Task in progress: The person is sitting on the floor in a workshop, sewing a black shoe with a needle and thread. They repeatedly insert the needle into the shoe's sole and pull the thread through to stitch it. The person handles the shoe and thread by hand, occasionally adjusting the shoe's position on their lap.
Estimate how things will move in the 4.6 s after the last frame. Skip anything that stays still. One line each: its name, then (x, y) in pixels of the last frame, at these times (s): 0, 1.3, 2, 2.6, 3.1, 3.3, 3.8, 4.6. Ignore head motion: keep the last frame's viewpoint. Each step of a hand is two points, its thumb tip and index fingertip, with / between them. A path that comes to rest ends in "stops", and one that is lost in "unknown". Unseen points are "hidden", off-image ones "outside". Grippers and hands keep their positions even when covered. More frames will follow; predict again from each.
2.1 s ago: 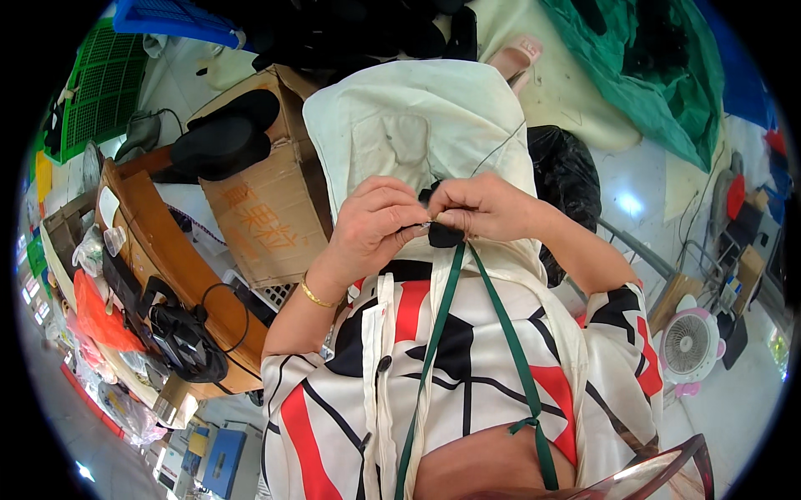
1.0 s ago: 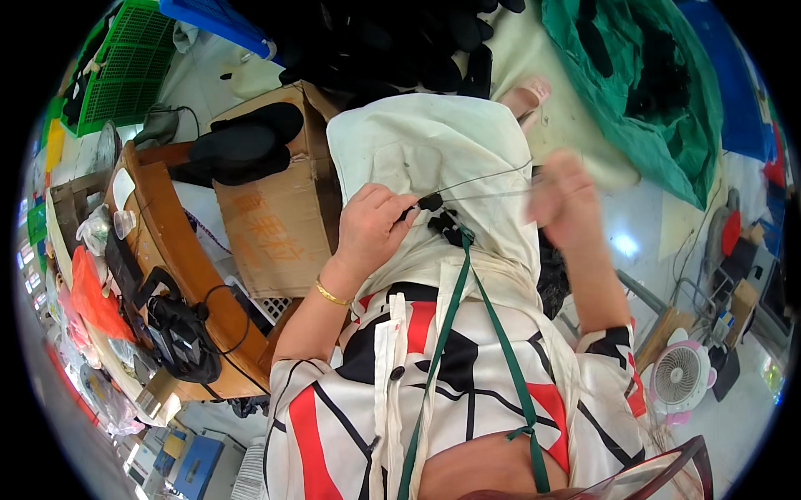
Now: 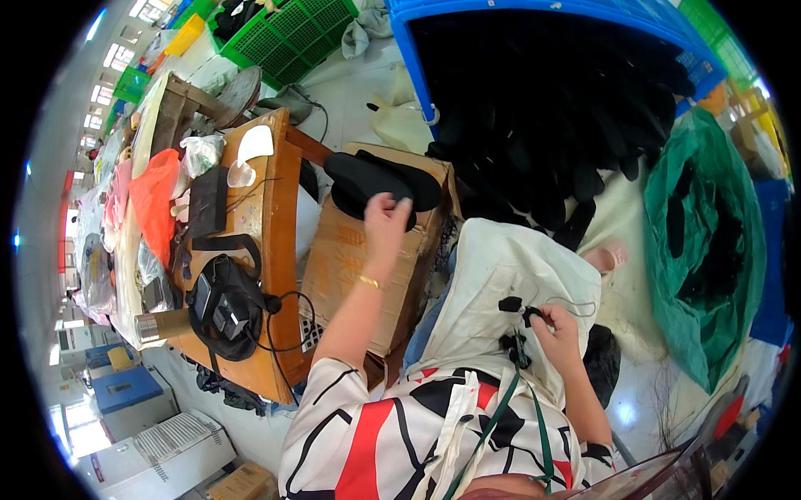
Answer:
black cloth shoe: (369, 179) (508, 260) (476, 299) (474, 300) (479, 305) stops
needle with black thread: (541, 314) (597, 274) (515, 294) (622, 320) (573, 332) (518, 305) (507, 303) (504, 303)
left hand: (412, 203)/(396, 198) (534, 268)/(530, 283) (510, 289)/(508, 300) (475, 288)/(483, 302) (496, 297)/(490, 294) stops
right hand: (534, 320)/(536, 314) (598, 283)/(598, 270) (509, 299)/(508, 305) (643, 322)/(638, 322) (591, 323)/(590, 316) (525, 317)/(523, 312) (514, 315)/(511, 310) (507, 311)/(509, 312)

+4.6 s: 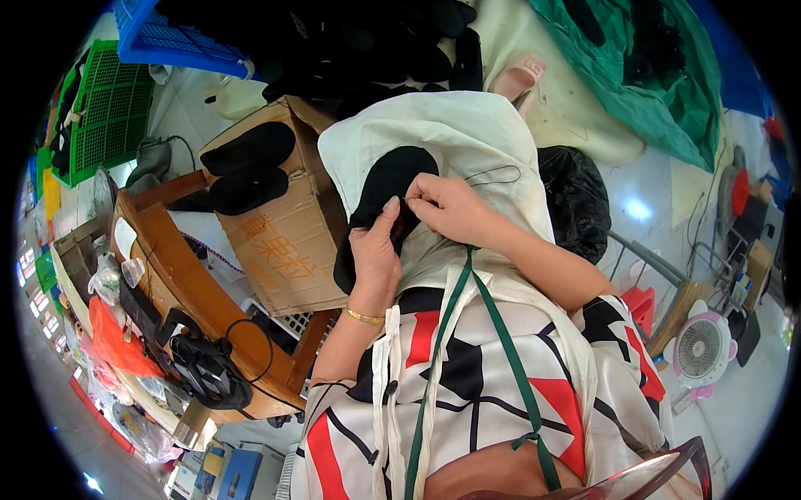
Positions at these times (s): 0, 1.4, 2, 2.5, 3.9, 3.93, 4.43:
black cloth shoe: (387, 210) (377, 218) (396, 222) (406, 187) (447, 182) stops
needle with black thread: (405, 199) (404, 186) (488, 108) (699, 146) (479, 210) (476, 208) (481, 217)
small black bow with a gem: hidden (384, 225) hidden hidden (462, 223) stops
left hand: (395, 201)/(387, 195) (412, 214)/(409, 210) (423, 213)/(415, 200) (440, 220)/(410, 214) (459, 208)/(463, 214) stops
right hand: (414, 205)/(418, 203) (412, 194)/(412, 183) (494, 100)/(493, 112) (705, 148)/(700, 148) (490, 220)/(487, 216) (487, 216)/(485, 213) (498, 227)/(491, 218)

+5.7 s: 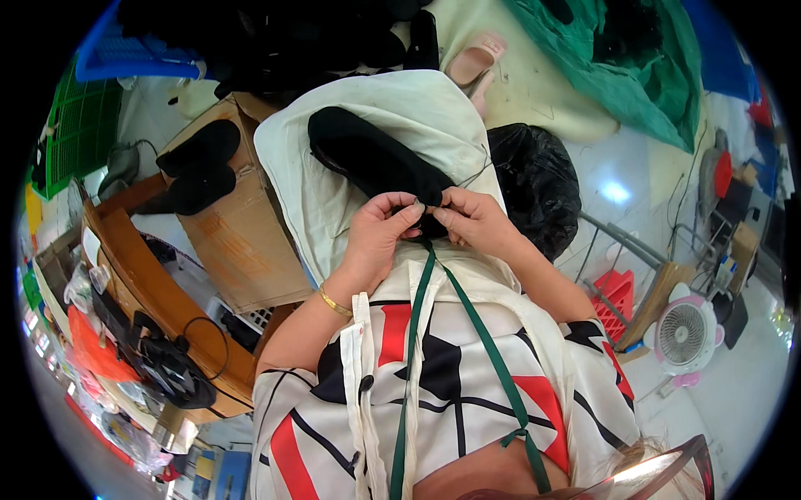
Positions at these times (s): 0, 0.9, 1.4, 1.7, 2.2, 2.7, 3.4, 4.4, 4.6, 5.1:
black cloth shoe: (382, 164) (382, 164) (382, 164) (382, 164) (366, 174) stops
needle with black thread: (431, 207) (437, 209) (429, 212) (423, 209) (382, 209) (382, 203) (369, 205) (623, 96) (663, 114) (436, 149)
small black bow with a gem: (416, 209) (421, 209) (423, 207) (419, 213) (388, 214) (388, 210) (369, 221) (382, 238) stops
left hand: (415, 206)/(415, 199) (421, 207)/(422, 201) (426, 211)/(426, 205) (423, 215)/(422, 210) (380, 217)/(380, 212) (381, 213)/(380, 209) (368, 222)/(367, 216) (378, 247)/(378, 234) (376, 244)/(377, 232) (370, 244)/(374, 233)
right hand: (438, 213)/(435, 215) (442, 214)/(442, 214) (432, 215)/(426, 192) (451, 189)/(422, 170) (397, 204)/(390, 195) (415, 203)/(397, 194) (387, 193)/(382, 188) (660, 94)/(653, 94) (689, 116)/(685, 123) (443, 158)/(433, 151)

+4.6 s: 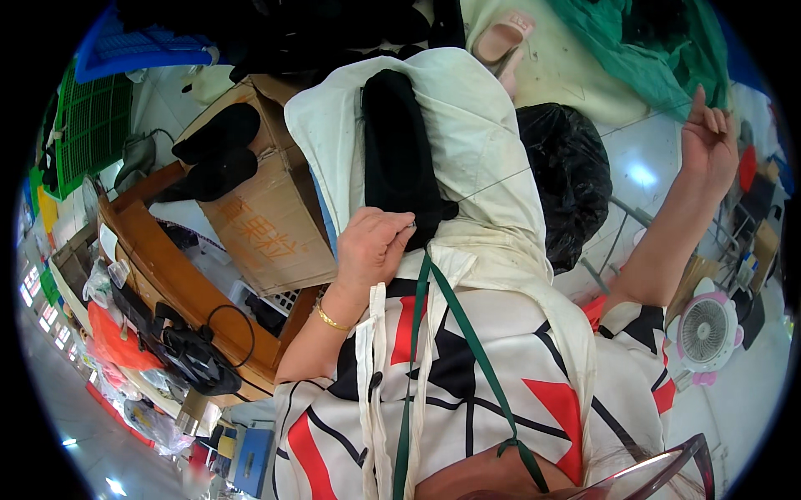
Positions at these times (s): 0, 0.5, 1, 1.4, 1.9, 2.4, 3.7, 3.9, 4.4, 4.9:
needle with black thread: (701, 107) (473, 131) (430, 173) (678, 100) (521, 96) (420, 204) (387, 190) (382, 190) (376, 146) hidden
right hand: (726, 113)/(722, 119) (480, 140)/(470, 133) (448, 180)/(440, 173) (695, 88)/(691, 84) (519, 94)/(511, 88) (440, 206)/(429, 199) (402, 202)/(406, 189) (396, 208)/(398, 199) (372, 147)/(381, 164) unknown

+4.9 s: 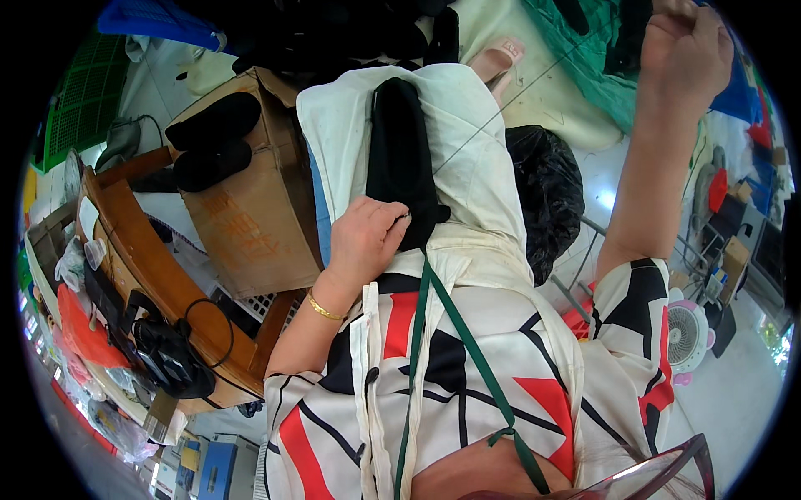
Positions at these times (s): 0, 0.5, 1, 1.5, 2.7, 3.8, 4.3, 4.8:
needle with black thread: (658, 10) (406, 200) (411, 210) (410, 211) (397, 198) hidden hidden hidden
left hand: (404, 220)/(403, 213) (399, 220)/(391, 209) (398, 221)/(392, 212) (398, 220)/(392, 211) (397, 225)/(398, 210) (401, 228)/(402, 214) (399, 214)/(397, 208) (397, 225)/(367, 224)

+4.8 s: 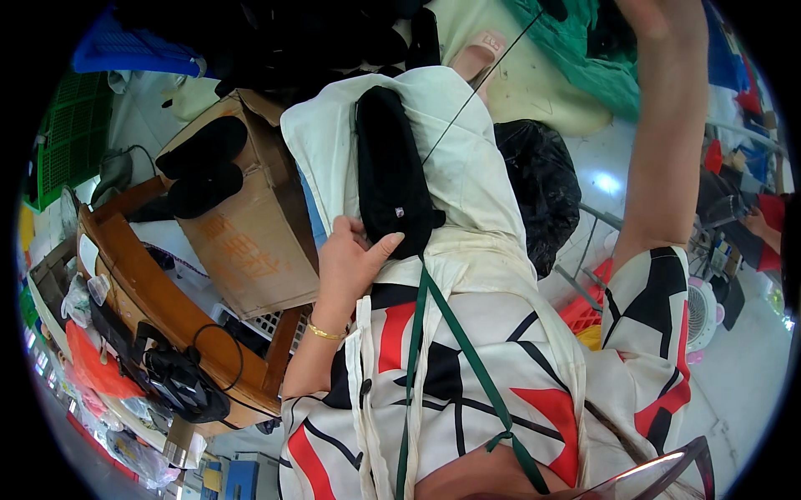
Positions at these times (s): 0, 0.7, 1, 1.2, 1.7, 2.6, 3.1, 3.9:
black cloth shoe: (393, 171) (290, 149) (344, 203) (345, 193) (338, 192) (339, 190) (335, 192) (344, 194)
needle with black thread: hidden (609, 2) (563, 50) (531, 60) (311, 129) (322, 131) (360, 156) (328, 172)
small black bow with a gem: (399, 211) (259, 183) (309, 169) (311, 162) (316, 164) (322, 164) (318, 161) hidden
left hand: (394, 234)/(364, 235) (218, 171)/(208, 152) (297, 130)/(299, 120) (288, 137)/(280, 138) (320, 174)/(307, 164) (318, 172)/(314, 170) (312, 169)/(302, 155) (319, 170)/(304, 153)

